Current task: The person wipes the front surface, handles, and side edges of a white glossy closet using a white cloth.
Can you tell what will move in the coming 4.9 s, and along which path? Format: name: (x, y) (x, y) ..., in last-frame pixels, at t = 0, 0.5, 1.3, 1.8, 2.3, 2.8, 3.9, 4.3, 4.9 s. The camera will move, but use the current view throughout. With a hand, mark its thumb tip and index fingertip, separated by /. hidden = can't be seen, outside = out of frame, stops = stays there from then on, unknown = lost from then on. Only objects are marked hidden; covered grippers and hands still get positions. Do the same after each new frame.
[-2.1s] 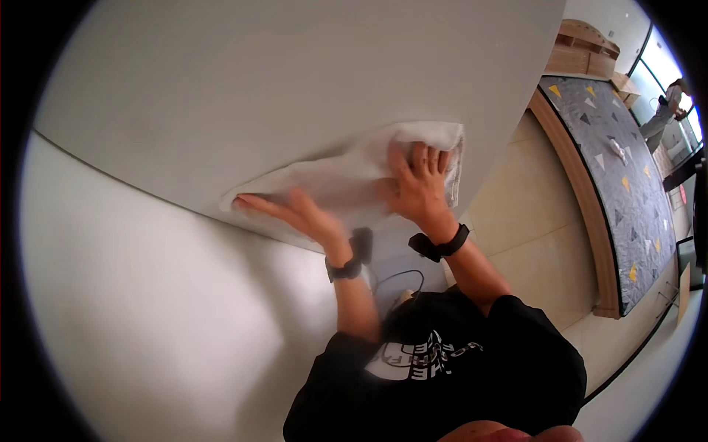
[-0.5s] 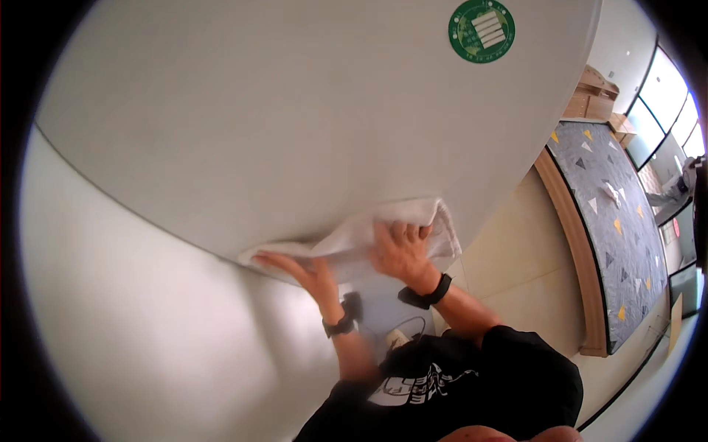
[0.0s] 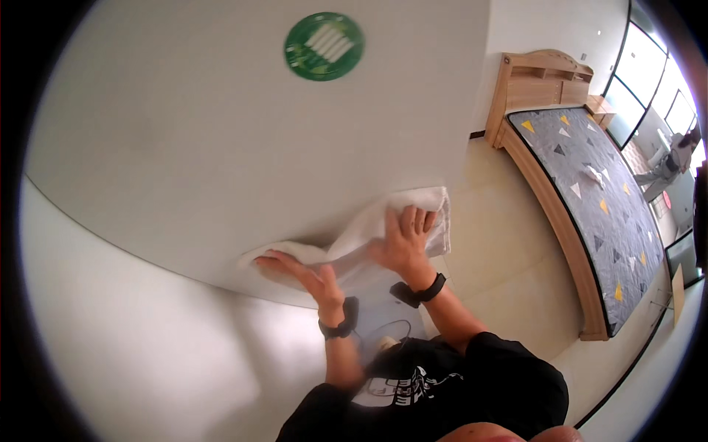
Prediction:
white cloth: (354, 243) (411, 233) (417, 269) (435, 287) (443, 303) (445, 291) (444, 281) (442, 269) (445, 251)
left hand: (329, 264)/(272, 248) (406, 237)/(360, 220) (402, 266)/(370, 276) (423, 321)/(392, 320) (455, 356)/(423, 358) (455, 331)/(448, 366) (400, 301)/(363, 311) (383, 286)/(344, 300) (429, 256)/(387, 276)
right hand: (372, 239)/(378, 205) (408, 245)/(404, 187) (418, 257)/(398, 221) (429, 277)/(415, 232) (438, 292)/(418, 254) (425, 273)/(409, 251) (438, 246)/(425, 200) (450, 259)/(430, 211) (449, 233)/(429, 191)

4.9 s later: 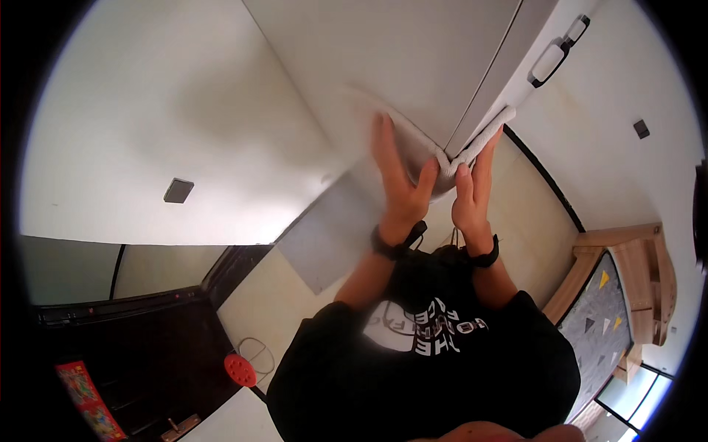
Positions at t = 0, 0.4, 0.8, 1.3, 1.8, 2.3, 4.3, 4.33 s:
white cloth: (442, 169) (440, 165) (447, 168) (448, 169) (451, 176) (454, 179) (382, 180) (380, 182)
right hand: (462, 163)/(495, 125) (472, 149)/(501, 117) (476, 149)/(503, 123) (464, 166)/(505, 125) (472, 172)/(510, 131) (473, 174)/(511, 132) (433, 110)/(463, 74) (429, 111)/(458, 72)

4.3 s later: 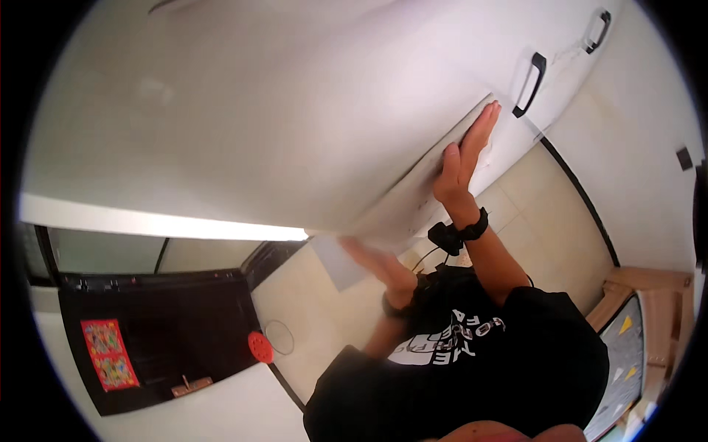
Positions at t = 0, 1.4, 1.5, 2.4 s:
left hand: (382, 242)/(339, 229) (351, 183)/(327, 150) (347, 176)/(322, 144) (370, 169)/(352, 148)
right hand: (454, 143)/(486, 105) (458, 172)/(484, 143) (452, 181)/(478, 151) (459, 207)/(492, 176)

